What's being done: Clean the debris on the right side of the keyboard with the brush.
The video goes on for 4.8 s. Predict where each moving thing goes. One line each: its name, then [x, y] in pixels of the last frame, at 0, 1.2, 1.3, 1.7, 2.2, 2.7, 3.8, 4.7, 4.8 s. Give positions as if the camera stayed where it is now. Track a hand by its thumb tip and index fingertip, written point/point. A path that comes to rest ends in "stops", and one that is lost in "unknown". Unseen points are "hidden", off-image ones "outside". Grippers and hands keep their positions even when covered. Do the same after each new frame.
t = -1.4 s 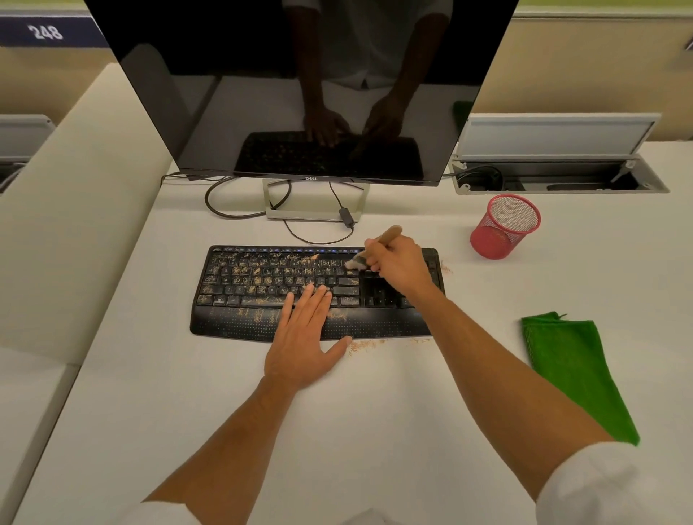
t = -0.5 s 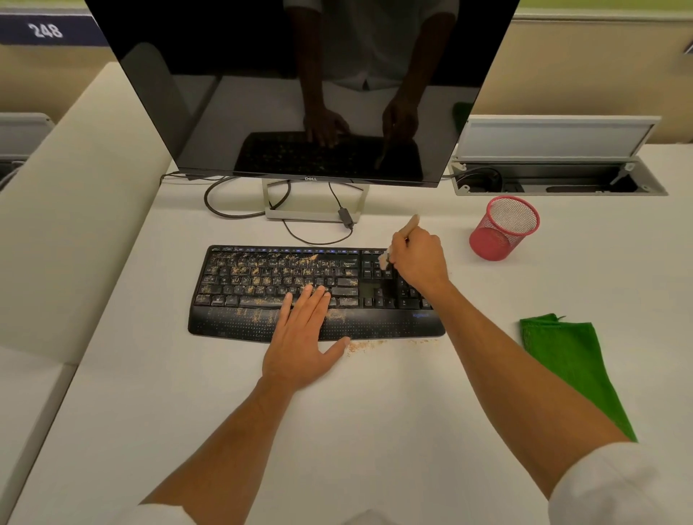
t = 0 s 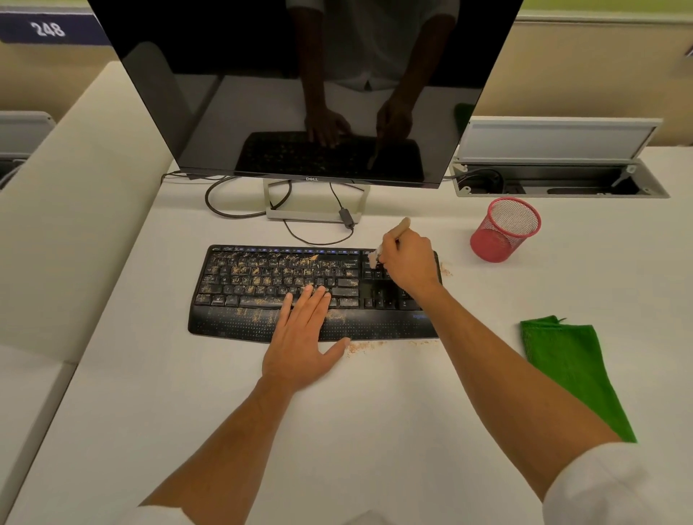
small wooden-handled brush: [389, 241] [387, 246] [389, 241] [373, 234] [406, 234] [411, 250] [371, 273] [374, 259] [373, 271]
right hand: [390, 231]/[386, 260] [382, 241]/[390, 241] [383, 237]/[392, 238] [368, 231]/[375, 235] [408, 228]/[409, 244] [411, 233]/[409, 257] [363, 272]/[359, 279] [372, 248]/[377, 270] [373, 264]/[379, 285]

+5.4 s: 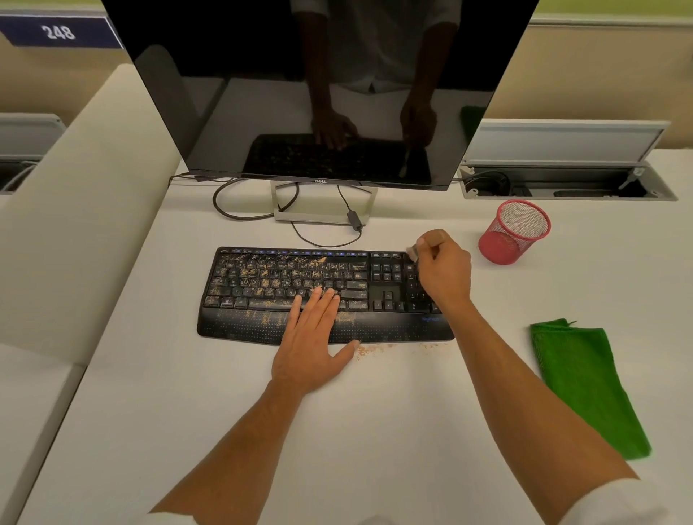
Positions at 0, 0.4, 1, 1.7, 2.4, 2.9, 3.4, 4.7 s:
small wooden-handled brush: [426, 246] [377, 239] [374, 229] [371, 223] [354, 233] [362, 236] [311, 232] [371, 229]
right hand: [423, 241]/[417, 249] [372, 236]/[368, 243] [372, 221]/[372, 231] [373, 214]/[368, 225] [358, 224]/[354, 233] [355, 225]/[362, 236] [311, 224]/[311, 238] [369, 224]/[370, 233]

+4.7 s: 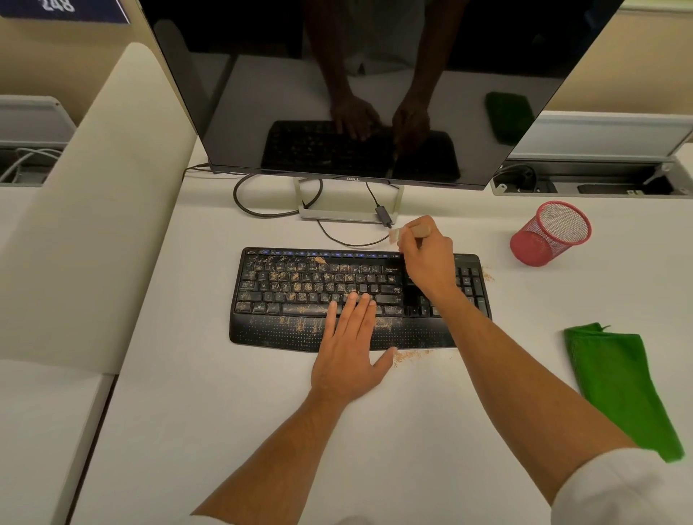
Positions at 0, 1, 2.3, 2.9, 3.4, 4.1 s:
small wooden-handled brush: [409, 233] [412, 250] [384, 235] [366, 237] [374, 233] [372, 240]
right hand: [408, 228]/[407, 237] [419, 231]/[407, 261] [385, 224]/[379, 247] [367, 228]/[364, 252] [375, 222]/[368, 246] [370, 232]/[365, 250]

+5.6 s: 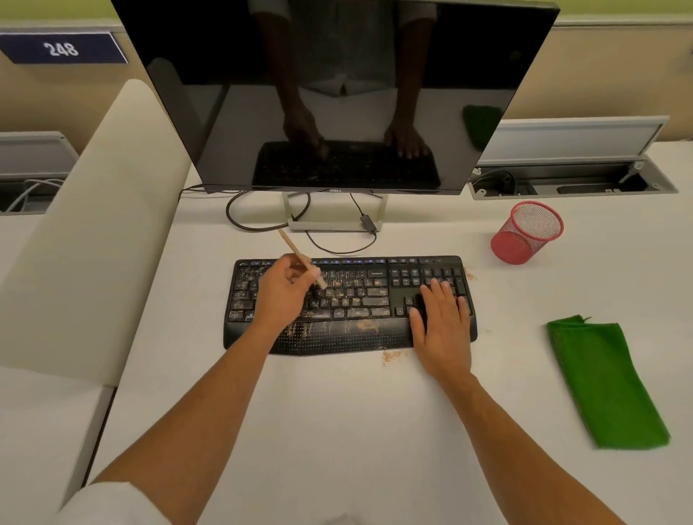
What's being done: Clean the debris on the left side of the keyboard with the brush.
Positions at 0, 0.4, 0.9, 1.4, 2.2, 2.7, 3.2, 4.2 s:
small wooden-handled brush: [303, 259] [316, 241] [314, 234] [307, 231] [326, 240] [324, 232] [295, 239] [287, 235]
left hand: [316, 270]/[312, 264] [324, 253]/[322, 247] [322, 247]/[320, 239] [314, 241]/[311, 235] [333, 248]/[332, 244] [333, 239]/[333, 238] [297, 239]/[293, 244] [289, 233]/[286, 231]

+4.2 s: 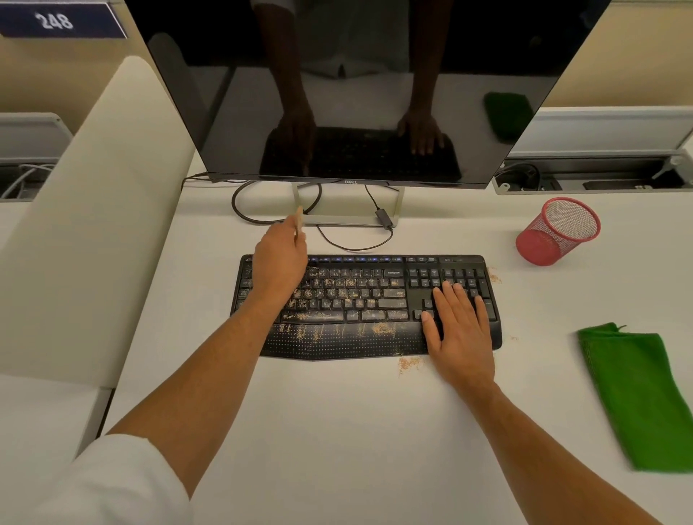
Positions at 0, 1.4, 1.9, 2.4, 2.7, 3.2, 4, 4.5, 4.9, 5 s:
small wooden-handled brush: [299, 229] [291, 251] [291, 251] [257, 257] [231, 245] [244, 250] [242, 235] [244, 236] [244, 226] [278, 232]
left hand: [301, 228]/[297, 226] [292, 260]/[293, 265] [301, 263]/[304, 265] [255, 263]/[261, 268] [225, 253]/[233, 254] [240, 255]/[245, 262] [229, 251]/[233, 251] [240, 246]/[240, 249] [261, 236]/[258, 232] [288, 241]/[286, 237]

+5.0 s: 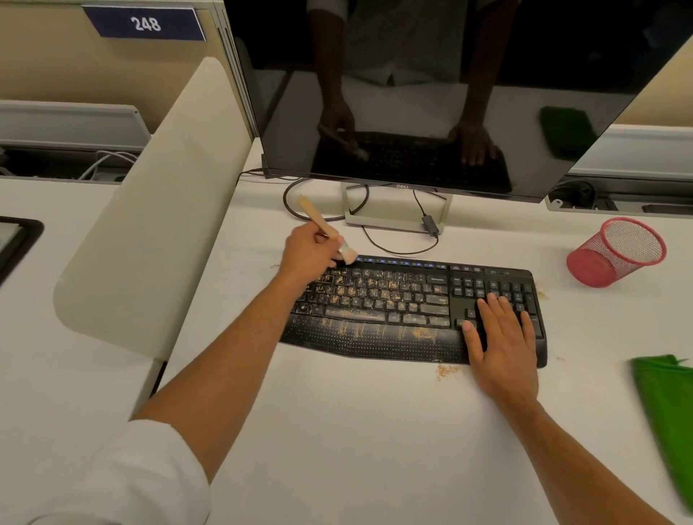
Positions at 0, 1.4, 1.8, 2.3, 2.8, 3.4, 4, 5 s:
small wooden-handled brush: [328, 229] [305, 232] [267, 219] [341, 229] [402, 229] [336, 226] [279, 213] [285, 224]
left hand: [337, 238]/[335, 234] [313, 239]/[309, 236] [275, 226]/[272, 227] [348, 237]/[350, 233] [401, 240]/[403, 235] [334, 240]/[335, 236] [280, 224]/[282, 223] [286, 235]/[283, 239]

